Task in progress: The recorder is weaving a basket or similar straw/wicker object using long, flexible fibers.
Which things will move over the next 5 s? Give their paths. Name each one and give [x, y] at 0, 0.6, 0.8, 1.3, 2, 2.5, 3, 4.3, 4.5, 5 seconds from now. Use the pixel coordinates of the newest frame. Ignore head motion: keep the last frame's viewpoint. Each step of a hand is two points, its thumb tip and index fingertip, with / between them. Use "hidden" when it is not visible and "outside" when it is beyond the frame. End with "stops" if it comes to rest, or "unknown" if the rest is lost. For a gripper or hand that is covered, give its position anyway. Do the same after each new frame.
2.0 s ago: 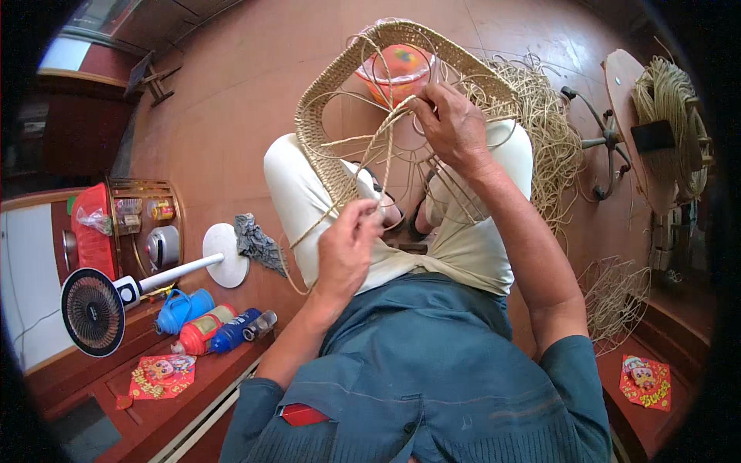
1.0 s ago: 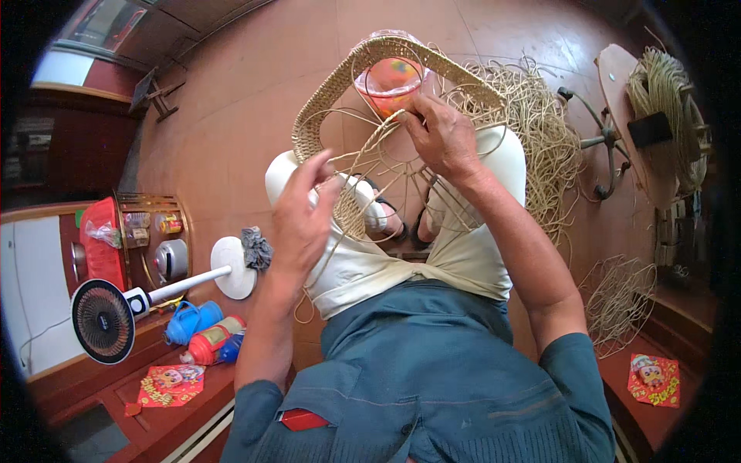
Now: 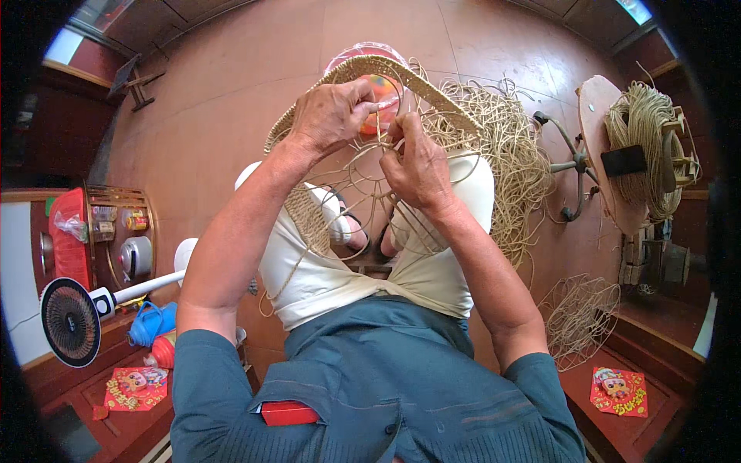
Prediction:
partly woven wire-frame basket: [373, 157] [372, 161] [371, 157] [370, 160] [371, 167] [365, 173] [360, 188] [344, 162] [343, 168] [348, 168]
long straw weaving cord: [379, 125] [379, 131] [376, 114] [378, 96] [380, 97] [376, 94] [374, 103] [362, 146] [368, 150] [364, 135]
left hand: [373, 104]/[364, 102] [374, 113]/[367, 107] [369, 90]/[363, 85] [374, 56]/[364, 51] [376, 55]/[365, 51] [373, 51]/[356, 52] [363, 59]/[351, 55] [336, 120]/[333, 115] [342, 123]/[338, 117] [331, 124]/[323, 103]
right hand: [390, 149]/[395, 125] [378, 155]/[394, 146] [378, 154]/[394, 147] [380, 154]/[395, 146] [445, 90]/[447, 80] [394, 57]/[395, 45] [376, 69]/[384, 59] [374, 183]/[381, 162] [391, 188]/[385, 160] [395, 192]/[388, 166]

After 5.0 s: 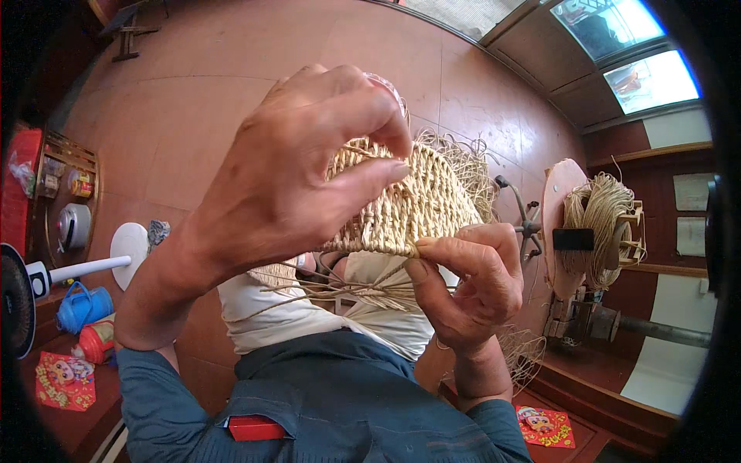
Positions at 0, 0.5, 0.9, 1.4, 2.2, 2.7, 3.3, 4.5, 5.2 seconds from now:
partly woven wire-frame basket: [376, 229] [392, 228] [396, 229] [391, 226] [378, 221] [374, 225] [372, 235] [366, 213] [375, 214]
long straw weaving cord: [411, 208] [406, 245] [403, 246] [403, 241] [394, 235] [399, 212] [390, 251] [364, 128] [402, 166]
left hand: [384, 188]/[388, 167] [366, 251]/[403, 226] [362, 243]/[400, 230] [374, 241]/[397, 218] [371, 234]/[395, 208] [383, 204]/[398, 193] [383, 197]/[439, 183] [396, 180]/[395, 174] [404, 187]/[397, 177]
right hand: [412, 261]/[425, 244] [404, 253]/[419, 239] [401, 254]/[419, 241] [401, 247]/[418, 235] [403, 242]/[414, 228] [405, 240]/[412, 225] [411, 210]/[424, 186] [407, 168]/[413, 152] [408, 145]/[407, 136]

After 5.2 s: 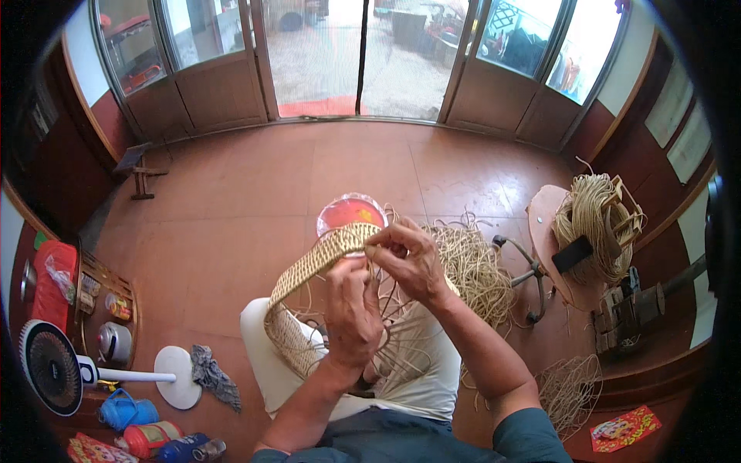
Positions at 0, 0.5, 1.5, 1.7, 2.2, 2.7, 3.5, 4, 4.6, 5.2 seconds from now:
long straw weaving cord: [370, 264] [371, 262] [362, 268] [362, 274] [361, 286] [381, 347] [479, 361] [473, 381] [409, 333] [468, 384]
left hand: [375, 278]/[368, 273] [366, 271]/[361, 268] [357, 297]/[357, 290] [354, 301]/[352, 296] [356, 301]/[351, 300] [357, 315]/[354, 312] [375, 331]/[382, 336] [373, 333]/[371, 334] [372, 338]/[370, 334] [377, 339]/[375, 337]
right hand: [371, 248]/[370, 241] [371, 231]/[375, 228] [362, 339]/[363, 314] [361, 342]/[360, 319] [366, 310]/[364, 311] [382, 364]/[382, 385] [556, 398]/[559, 401] [576, 402]/[579, 399] [433, 347]/[431, 340] [482, 374]/[483, 369]

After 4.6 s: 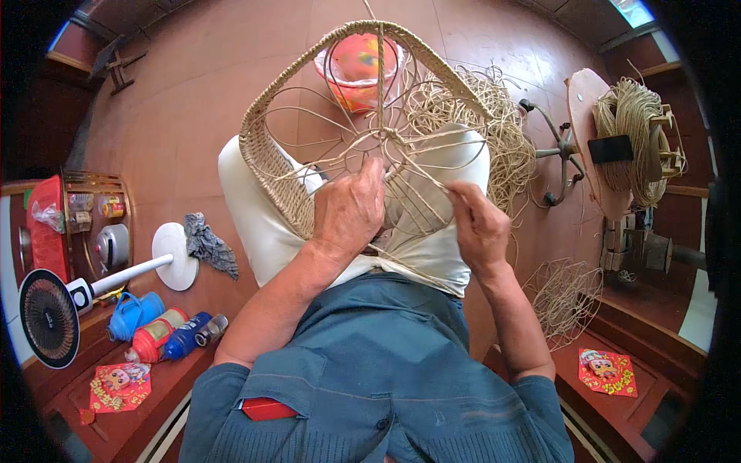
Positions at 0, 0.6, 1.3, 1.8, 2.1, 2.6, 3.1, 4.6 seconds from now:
long straw weaving cord: [426, 176] [485, 255] [384, 134] [335, 153] [330, 149] [364, 133] [371, 149] [379, 142]
left hand: [379, 177]/[377, 172] [386, 180]/[383, 177] [373, 183]/[370, 176] [384, 184]/[379, 183] [379, 186]/[375, 178] [371, 176]/[358, 145] [366, 169]/[352, 170] [378, 162]/[373, 133]
right hand: [455, 199]/[454, 189] [503, 246]/[504, 240] [395, 137]/[393, 123] [392, 138]/[388, 128] [388, 134]/[389, 126] [387, 132]/[395, 129] [386, 131]/[395, 130] [391, 133]/[381, 121]

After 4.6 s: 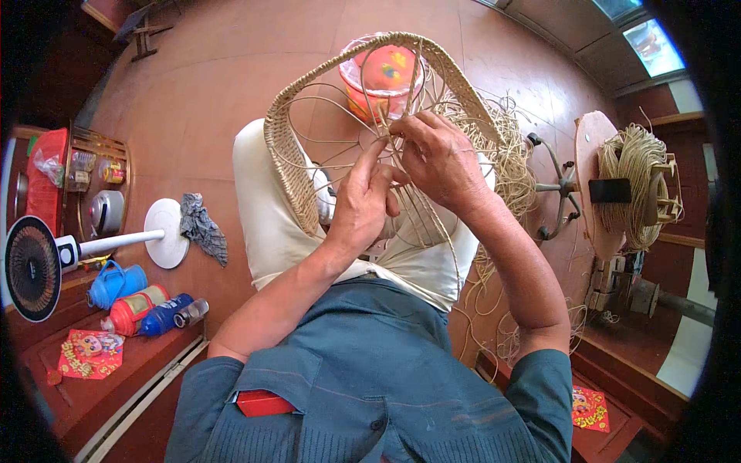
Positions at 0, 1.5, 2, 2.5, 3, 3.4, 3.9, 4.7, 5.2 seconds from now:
long straw weaving cord: [394, 150] [256, 231] [341, 177] [286, 186] [330, 158] [379, 123] [393, 99] [383, 118] [341, 142]
left hand: [390, 169]/[388, 141] [125, 332]/[134, 336] [285, 236]/[281, 224] [170, 265]/[167, 272] [244, 191]/[236, 173] [377, 128]/[367, 112] [392, 83]/[379, 72] [379, 136]/[379, 102] [412, 144]/[391, 105]
right hand: [407, 144]/[399, 131] [392, 142]/[398, 128] [394, 136]/[400, 123] [400, 122]/[407, 114] [397, 123]/[404, 116] [395, 127]/[404, 119] [397, 129]/[410, 111] [401, 128]/[398, 119] [412, 132]/[402, 121]

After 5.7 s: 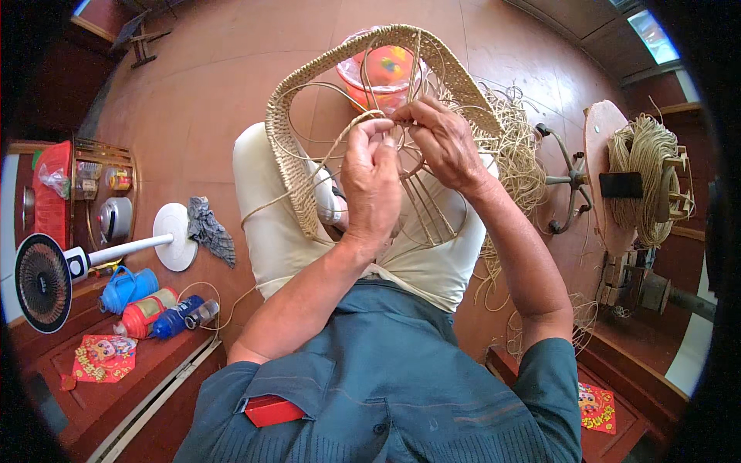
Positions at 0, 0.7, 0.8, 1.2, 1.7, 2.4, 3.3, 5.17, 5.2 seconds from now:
long straw weaving cord: [338, 141] [357, 140] [320, 149] [260, 179] [252, 185] [232, 230] [306, 171] [380, 101] [379, 101]
left hand: [393, 135]/[391, 118] [320, 144]/[327, 134] [247, 161]/[256, 152] [122, 238]/[137, 248] [140, 266]/[141, 267] [143, 297]/[143, 296] [315, 256]/[315, 247] [374, 78]/[366, 76] [376, 78]/[368, 75]
right hand: [416, 127]/[401, 115] [394, 128]/[398, 122] [394, 127]/[398, 121] [389, 126]/[394, 119] [398, 121]/[397, 111] [410, 113]/[407, 103] [396, 125]/[402, 117] [397, 129]/[399, 115] [400, 130]/[402, 113]

